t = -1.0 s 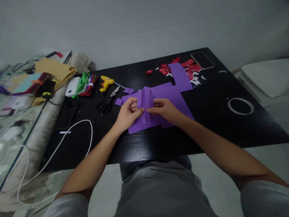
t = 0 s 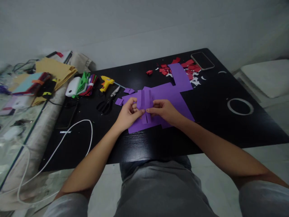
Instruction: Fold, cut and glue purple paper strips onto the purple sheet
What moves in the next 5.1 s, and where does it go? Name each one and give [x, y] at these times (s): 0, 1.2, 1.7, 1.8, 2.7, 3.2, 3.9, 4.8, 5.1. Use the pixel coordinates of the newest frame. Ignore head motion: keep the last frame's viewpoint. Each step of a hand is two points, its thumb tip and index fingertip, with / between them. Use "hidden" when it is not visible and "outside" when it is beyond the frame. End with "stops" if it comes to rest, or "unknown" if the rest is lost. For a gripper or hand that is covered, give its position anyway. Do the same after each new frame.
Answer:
left hand: [147, 112]/[140, 104] [147, 112]/[139, 102] [146, 108]/[138, 109] [146, 108]/[137, 109] [147, 109]/[136, 108] [149, 112]/[138, 108] [147, 111]/[137, 104] [146, 106]/[139, 111] [144, 104]/[140, 110]
right hand: [145, 111]/[148, 109] [146, 111]/[150, 110] [145, 109]/[152, 109] [145, 108]/[152, 109] [146, 111]/[152, 109] [146, 112]/[148, 108] [148, 107]/[152, 100] [145, 108]/[147, 107] [145, 108]/[147, 107]

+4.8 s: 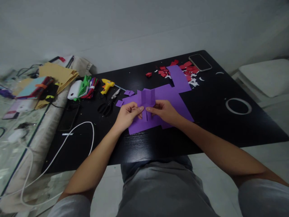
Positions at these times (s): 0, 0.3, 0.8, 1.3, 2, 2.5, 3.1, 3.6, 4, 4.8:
creased purple paper piece with slits: [146, 105] [146, 104] [146, 105] [145, 106] [143, 109] [144, 110] [144, 110] stops
left hand: [146, 108]/[139, 113] [144, 105]/[140, 111] [144, 105]/[140, 113] [144, 104]/[139, 113] [141, 106]/[138, 104] [141, 107]/[142, 104] [138, 106]/[143, 107] [145, 109]/[145, 108] stops
right hand: [145, 109]/[147, 109] [145, 109]/[147, 108] [144, 111]/[148, 110] [144, 112]/[146, 111] [148, 108]/[148, 105] [149, 106]/[149, 103] [149, 105]/[150, 102] [146, 109]/[149, 104] stops

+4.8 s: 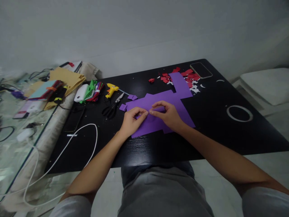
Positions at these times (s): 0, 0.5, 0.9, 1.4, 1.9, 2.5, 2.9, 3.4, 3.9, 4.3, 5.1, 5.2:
creased purple paper piece with slits: [149, 115] [148, 114] [148, 113] [147, 113] [148, 116] [148, 116] [148, 116] [147, 116] [146, 111] [145, 112] [147, 108] [149, 109]
left hand: [148, 113]/[147, 114] [146, 112]/[145, 114] [144, 111]/[143, 114] [140, 108]/[138, 112] [148, 115]/[147, 115] [148, 114]/[147, 115] [147, 114]/[146, 115] [147, 115]/[146, 115] [139, 107]/[137, 109] [137, 105]/[135, 107] [148, 113]/[144, 113] [148, 113]/[143, 114]
right hand: [149, 112]/[153, 107] [150, 110]/[154, 105] [152, 108]/[156, 103] [153, 109]/[156, 104] [148, 115]/[152, 110] [149, 114]/[154, 107] [149, 114]/[154, 108] [148, 115]/[154, 109] [153, 107]/[159, 103] [152, 109]/[156, 105] [148, 116]/[149, 110] [147, 120]/[147, 114]

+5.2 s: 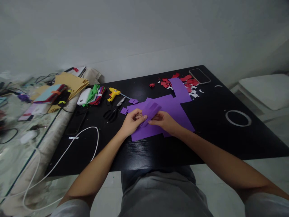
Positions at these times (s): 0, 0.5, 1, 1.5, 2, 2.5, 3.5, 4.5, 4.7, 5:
creased purple paper piece with slits: [149, 113] [148, 118] [147, 119] [147, 119] [148, 118] [147, 117] [147, 118] [147, 117] stops
right hand: [147, 124]/[147, 117] [149, 118]/[150, 114] [151, 116]/[148, 114] [148, 120]/[147, 117] [149, 116]/[147, 116] [150, 115]/[148, 116] [149, 117]/[148, 115] [151, 112]/[152, 114] [151, 114]/[151, 115] [152, 109]/[156, 113]

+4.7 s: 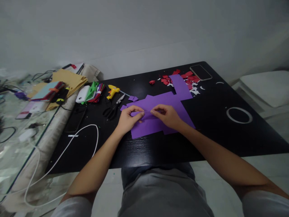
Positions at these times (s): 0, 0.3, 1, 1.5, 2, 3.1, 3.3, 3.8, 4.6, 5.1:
right hand: [151, 111]/[151, 113] [152, 106]/[156, 110] [156, 101]/[158, 104] [149, 114]/[152, 111] [149, 115]/[152, 111] [150, 116]/[152, 110] [149, 116]/[150, 111] [148, 117]/[150, 112] [148, 116]/[150, 115] [148, 115]/[151, 111]

